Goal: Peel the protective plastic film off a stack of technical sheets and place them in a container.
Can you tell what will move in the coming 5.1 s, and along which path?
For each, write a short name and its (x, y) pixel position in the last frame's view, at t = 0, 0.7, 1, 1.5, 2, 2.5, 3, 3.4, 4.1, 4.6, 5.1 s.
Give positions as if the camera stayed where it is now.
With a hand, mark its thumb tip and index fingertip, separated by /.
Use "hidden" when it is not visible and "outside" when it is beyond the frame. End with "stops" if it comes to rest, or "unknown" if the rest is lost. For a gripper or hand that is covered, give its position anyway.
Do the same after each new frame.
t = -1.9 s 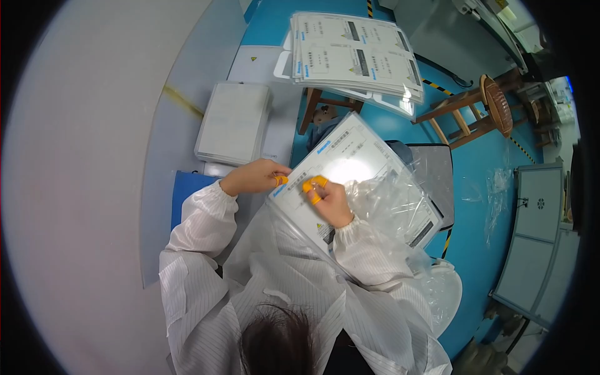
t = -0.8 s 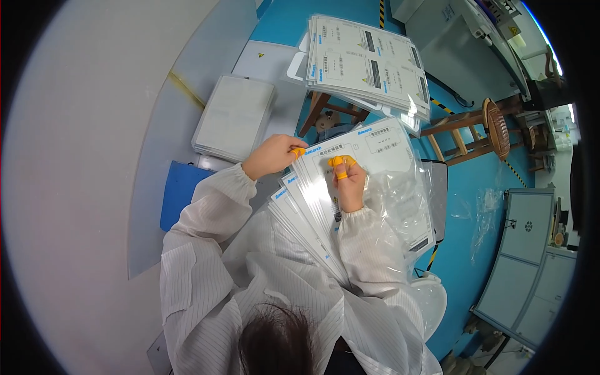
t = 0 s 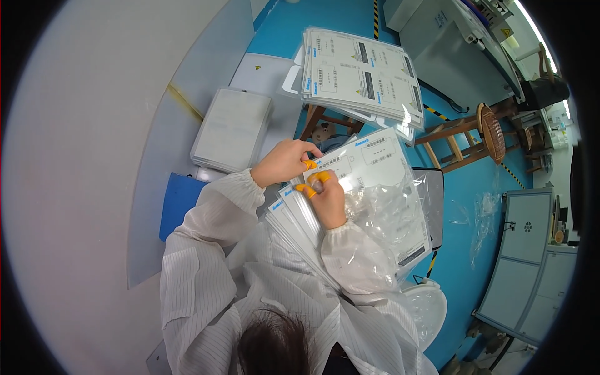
stack of printed sheets: (305, 230) (305, 230) (305, 230) (305, 230) (305, 230) (305, 230) (305, 230) (305, 230) (340, 221) (347, 234) (352, 237)
printed label sheet: (367, 204) (367, 202) (355, 187) (360, 189) (364, 66) stops
printed label sheet: hidden hidden hidden hidden (363, 210) (363, 210) (363, 210) (363, 210) (365, 204) (375, 207) (376, 209)
clear plastic film: (389, 214) (389, 216) (426, 212) (446, 218) (464, 258) (440, 296) (415, 314) (429, 353) stops
left hand: (304, 165)/(315, 156) (300, 164)/(311, 161) (296, 160)/(306, 160) (324, 140)/(328, 138) (299, 61)/(300, 59) (305, 68)/(301, 58) (337, 78)/(339, 68) (376, 150)/(385, 127) (370, 223)/(381, 219) (340, 191)/(338, 170) (298, 197)/(302, 175)
right hand: (308, 187)/(316, 178) (319, 183)/(323, 175) (399, 181)/(397, 177) (412, 196)/(405, 197) (468, 303)/(464, 304) (450, 325)/(455, 326) (389, 312)/(393, 309) (442, 289)/(452, 283) (407, 178)/(417, 170) (438, 178)/(439, 180) (457, 200)/(457, 202)

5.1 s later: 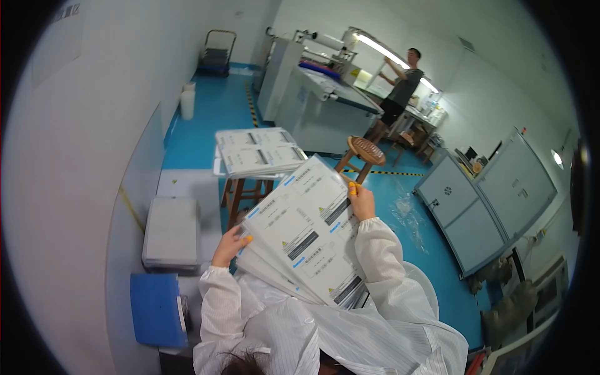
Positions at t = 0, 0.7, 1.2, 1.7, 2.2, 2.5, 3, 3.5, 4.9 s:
stack of printed sheets: (302, 248) (281, 238) (284, 250) (291, 251) (293, 254) (294, 254) (295, 255) (290, 245) (286, 233)
printed label sheet: (307, 230) (286, 224) (286, 240) (291, 241) (294, 240) (299, 240) (297, 244) (290, 240) (289, 243)
left hand: (251, 238)/(247, 226) (227, 252)/(227, 238) (231, 259)/(232, 252) (243, 257)/(243, 248) (239, 260)/(239, 257) (240, 271)/(242, 262) (237, 280)/(237, 270) (233, 265)/(234, 253) (243, 223)/(242, 222)
right hand: (352, 185)/(355, 189) (325, 177)/(325, 178) (319, 197)/(319, 200) (330, 203)/(328, 205) (331, 201)/(329, 202) (331, 202)/(330, 202) (326, 202)/(326, 203) stops

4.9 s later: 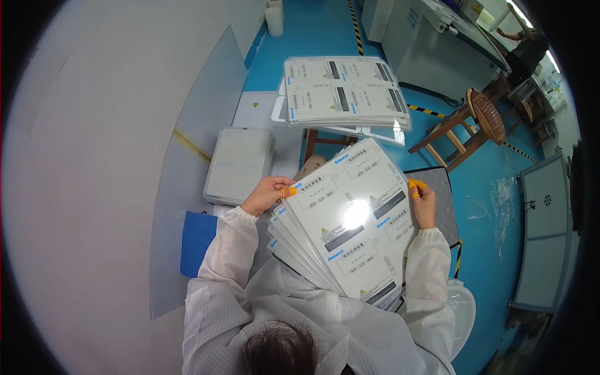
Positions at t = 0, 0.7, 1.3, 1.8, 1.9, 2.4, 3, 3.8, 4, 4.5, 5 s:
printed label sheet: (354, 216) (353, 214) (351, 215) (356, 215) (357, 215) (364, 215) (359, 215) (369, 208) (368, 207) (370, 215) (372, 212)
left hand: (293, 191)/(296, 187) (291, 198)/(296, 192) (289, 199)/(294, 197) (292, 215)/(293, 214) (294, 214)/(294, 215) (296, 214)/(303, 207) (285, 211)/(289, 209) (299, 196)/(304, 192) (296, 195)/(299, 193) (295, 201)/(299, 200) (288, 194)/(294, 192)
right hand: (413, 185)/(411, 183) (422, 188)/(420, 185) (404, 179)/(403, 175) (383, 188)/(381, 184) (383, 190)/(381, 185) (381, 186)/(379, 181) (380, 187)/(378, 181) (323, 206)/(328, 200) (307, 214)/(316, 204) (305, 218)/(311, 214) (345, 202)/(342, 199)

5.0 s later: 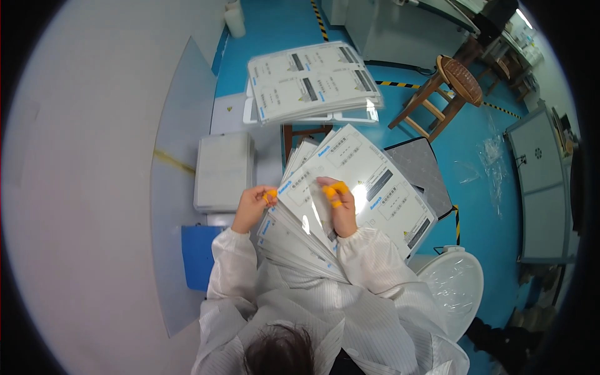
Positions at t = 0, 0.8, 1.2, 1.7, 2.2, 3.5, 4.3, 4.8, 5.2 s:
printed label sheet: (356, 197) (334, 134) (308, 82) (312, 83) (312, 83) (312, 83) (312, 83) (312, 83) hidden
printed label sheet: hidden (355, 213) (355, 213) (355, 213) (352, 202) (353, 198) (346, 195) (338, 130) (314, 80)
clear plastic film: (323, 204) (427, 186) (470, 224) (396, 211) (379, 203) (372, 208) (393, 207) (453, 179) (482, 200)
left hand: (272, 196)/(278, 192) (262, 122)/(266, 116) (255, 97)/(252, 94) (286, 151)/(286, 145) (273, 203)/(276, 195) (275, 197)/(280, 186) (291, 179)/(300, 176) (258, 123)/(261, 115) (251, 101)/(249, 96)
right hand: (328, 193)/(324, 191) (474, 222)/(474, 218) (511, 269)/(509, 267) (417, 218)/(409, 210) (307, 201)/(305, 200) (299, 204)/(299, 200) (369, 187)/(364, 184) (489, 232)/(487, 232) (506, 261)/(503, 259)

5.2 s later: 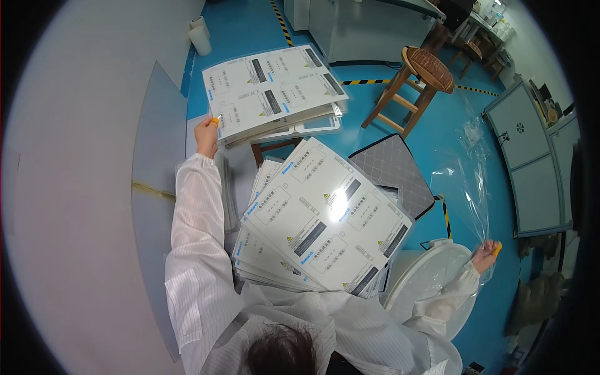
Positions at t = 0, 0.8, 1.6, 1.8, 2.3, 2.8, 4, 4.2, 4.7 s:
printed label sheet: (326, 216) (297, 218) (306, 207) (308, 211) (315, 208) (317, 210) (290, 130) (270, 91) (274, 95)
clear plastic film: (466, 187) (370, 209) (359, 211) (347, 216) (355, 218) (359, 221) (429, 178) (463, 197) (398, 236)
left hand: (215, 121)/(213, 116) (247, 208)/(251, 198) (256, 219)/(264, 207) (256, 217)/(266, 206) (258, 219)/(267, 208) (257, 218)/(264, 211) (214, 139)/(217, 133) (215, 119)/(217, 114) (233, 128)/(232, 125)
right hand: (500, 245)/(496, 244) (310, 216)/(308, 217) (272, 224)/(282, 212) (262, 243)/(272, 227) (274, 231)/(278, 223) (276, 231)/(279, 225) (477, 208)/(474, 212) (505, 240)/(499, 241) (455, 245)/(452, 227)

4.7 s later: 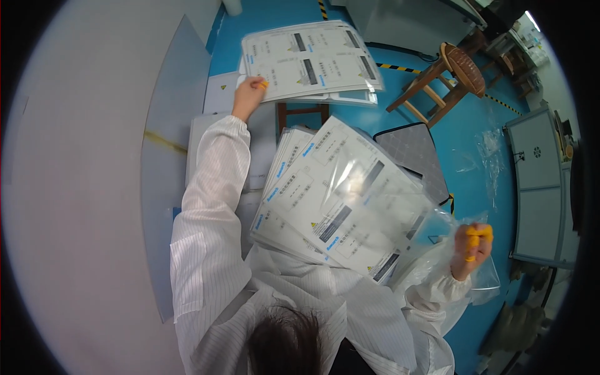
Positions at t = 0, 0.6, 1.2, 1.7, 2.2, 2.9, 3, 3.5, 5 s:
printed label sheet: (349, 197) (325, 194) (349, 196) (350, 193) (350, 196) (346, 194) (344, 190) (317, 85) (302, 65)
printed label sheet: hidden hidden hidden hidden hidden hidden hidden (350, 208) (333, 192)
clear plastic film: (422, 225) (368, 196) (373, 206) (379, 207) (376, 203) (375, 207) (386, 209) (484, 205) (363, 203)
left hand: (263, 88)/(262, 85) (261, 187)/(262, 182) (280, 198)/(288, 187) (277, 200)/(285, 191) (275, 196)/(286, 188) (288, 178)/(298, 166) (286, 167)/(295, 155) (240, 106)/(244, 94) (254, 194)/(258, 181)
right hand: (474, 244)/(472, 227) (288, 199)/(287, 196) (281, 220)/(292, 204) (292, 206)/(295, 201) (292, 213)/(294, 205) (334, 191)/(326, 188) (371, 185)/(364, 180) (501, 246)/(501, 246) (269, 218)/(280, 202)

